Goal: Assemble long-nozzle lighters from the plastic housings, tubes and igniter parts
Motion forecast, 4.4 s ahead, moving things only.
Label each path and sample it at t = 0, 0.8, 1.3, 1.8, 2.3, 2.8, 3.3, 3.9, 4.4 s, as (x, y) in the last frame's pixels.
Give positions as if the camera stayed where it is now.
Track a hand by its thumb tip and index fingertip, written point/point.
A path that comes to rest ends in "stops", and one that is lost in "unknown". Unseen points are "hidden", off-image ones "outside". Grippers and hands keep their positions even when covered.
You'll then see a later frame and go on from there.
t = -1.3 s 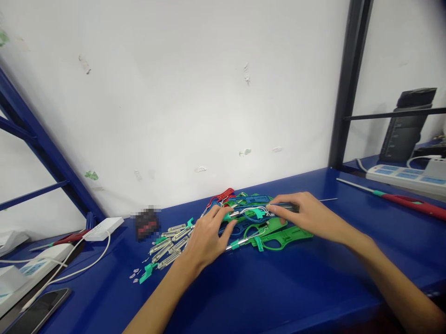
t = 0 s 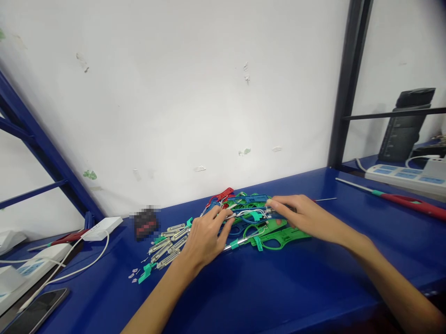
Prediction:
metal nozzle tube with teal collar and white wires: (229, 217) (234, 222) (236, 224) (232, 220) (231, 221) (229, 219) (224, 217) (222, 217) (205, 242)
blue plastic lighter housing half: (275, 213) (274, 219) (272, 218) (270, 217) (271, 227) stops
small silver igniter part: hidden hidden hidden hidden (260, 223) (259, 222) (259, 220) (260, 218) (271, 208)
teal plastic trigger piece: (256, 216) (256, 224) (250, 258) stops
left hand: (231, 219)/(233, 216) (235, 226)/(237, 228) (244, 229)/(236, 229) (238, 225)/(233, 224) (238, 225)/(233, 223) (235, 220)/(229, 221) (234, 219)/(226, 221) (234, 219)/(225, 219) (216, 209)/(211, 212)
right hand: (266, 206)/(272, 218) (265, 218)/(269, 220) (265, 218)/(268, 217) (268, 217)/(270, 215) (260, 231)/(262, 224) (258, 231)/(262, 228) (261, 227)/(263, 221) (262, 224)/(263, 218) (273, 214)/(275, 210)

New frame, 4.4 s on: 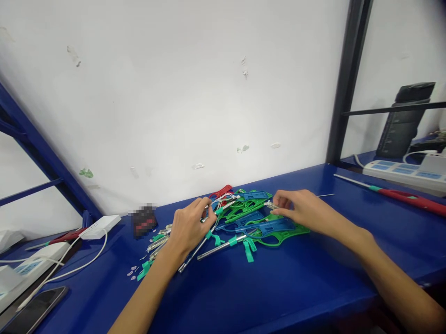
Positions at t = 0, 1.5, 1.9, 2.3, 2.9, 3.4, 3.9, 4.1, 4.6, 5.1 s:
metal nozzle tube with teal collar and white wires: (203, 239) (193, 246) stops
small silver igniter part: (270, 205) (242, 227) (241, 226) (241, 225) (242, 225) (242, 223) (240, 226) (241, 223) (243, 221) (255, 203)
left hand: (215, 206)/(209, 209) (237, 217)/(232, 234) (236, 212)/(233, 232) (240, 212)/(236, 231) (241, 213)/(236, 231) (240, 212)/(231, 229) (242, 213)/(232, 234) (242, 210)/(232, 231) (244, 210)/(241, 226) (214, 204)/(214, 201)
right hand: (272, 210)/(274, 206) (240, 236)/(244, 233) (237, 232)/(248, 243) (239, 231)/(250, 245) (239, 231)/(248, 246) (240, 226)/(248, 241) (237, 229)/(244, 243) (238, 227)/(247, 243) (243, 226)/(241, 236) (252, 208)/(248, 215)

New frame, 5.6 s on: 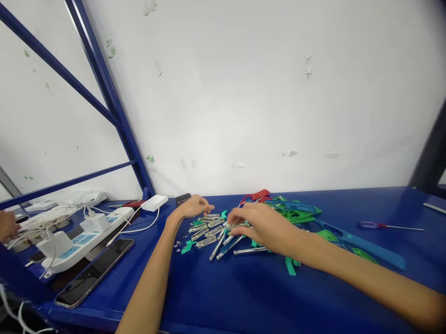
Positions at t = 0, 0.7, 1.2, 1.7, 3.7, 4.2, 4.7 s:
red long-nozzle lighter: (436, 208) (436, 208) (436, 208) outside (420, 221) (416, 221) (418, 215)
right hand: (230, 234)/(231, 224) (230, 216)/(227, 205) (402, 192)/(403, 189) outside (415, 232)/(409, 237) (415, 231)/(408, 235) (387, 238)/(361, 225)

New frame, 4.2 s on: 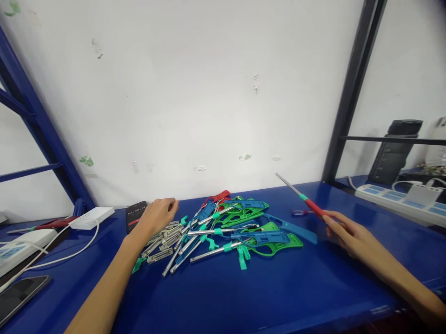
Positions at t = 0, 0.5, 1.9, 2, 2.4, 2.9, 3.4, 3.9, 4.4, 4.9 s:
red long-nozzle lighter: (317, 210) (305, 210) (268, 257) (267, 255) (264, 250) (256, 243) (256, 252) (253, 253) (251, 246) (241, 235)
small purple-handled screwdriver: (307, 212) (307, 212) (307, 212) (307, 212) (307, 212) (307, 212) (307, 212) (302, 212) (320, 182) (304, 203)
left hand: (181, 210)/(177, 205) (209, 212)/(205, 207) (246, 238)/(255, 235) (247, 239)/(254, 236) (242, 233)/(248, 234) (227, 225)/(237, 225) (244, 255)/(253, 239) (240, 259)/(247, 245) (237, 254)/(246, 237) (230, 241)/(238, 226)
right hand: (322, 216)/(319, 219) (302, 225)/(289, 217) (274, 264)/(261, 271) (273, 264)/(260, 271) (269, 264)/(262, 274) (279, 247)/(261, 247) (276, 245)/(267, 248) (300, 209)/(298, 201) (311, 186)/(309, 176) (303, 201)/(298, 189)

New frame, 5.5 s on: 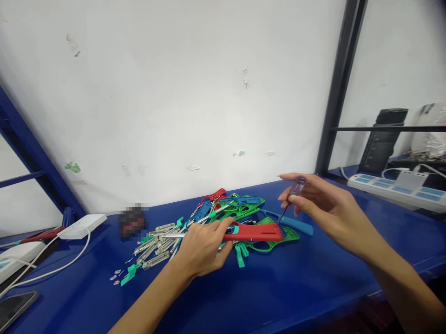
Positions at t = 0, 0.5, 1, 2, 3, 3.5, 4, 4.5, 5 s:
right hand: (291, 196)/(280, 176) (284, 204)/(285, 192) (294, 201)/(286, 190) (290, 197)/(290, 186) (290, 195)/(281, 180) (287, 195)/(280, 180) (282, 197)/(281, 184) (284, 195)/(285, 187) (287, 194)/(285, 182)

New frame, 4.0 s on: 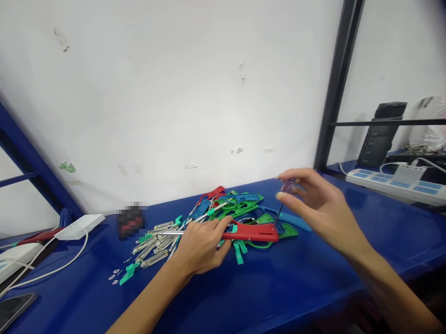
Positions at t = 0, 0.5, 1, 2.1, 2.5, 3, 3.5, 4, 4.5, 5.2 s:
red long-nozzle lighter: (233, 232) (233, 232) (232, 232) (232, 231) (231, 228) (231, 228) (229, 237) (230, 249) (198, 213) (142, 197)
small purple-handled screwdriver: (282, 202) (283, 203) (283, 203) (284, 202) (319, 195) (279, 219) (277, 232) (286, 249) (283, 211) hidden
left hand: (225, 236)/(231, 219) (224, 237)/(231, 220) (224, 237)/(230, 220) (223, 236)/(230, 221) (222, 234)/(229, 220) (221, 233)/(227, 218) (218, 240)/(225, 232) (216, 252)/(214, 252) (194, 217)/(188, 215) (146, 202)/(138, 198)
right hand: (279, 193)/(278, 181) (281, 191)/(282, 183) (283, 190)/(282, 179) (284, 190)/(283, 179) (325, 171)/(315, 159) (259, 218)/(282, 232) (261, 230)/(279, 243) (266, 255)/(288, 268) (262, 214)/(269, 226) (147, 261)/(149, 246)

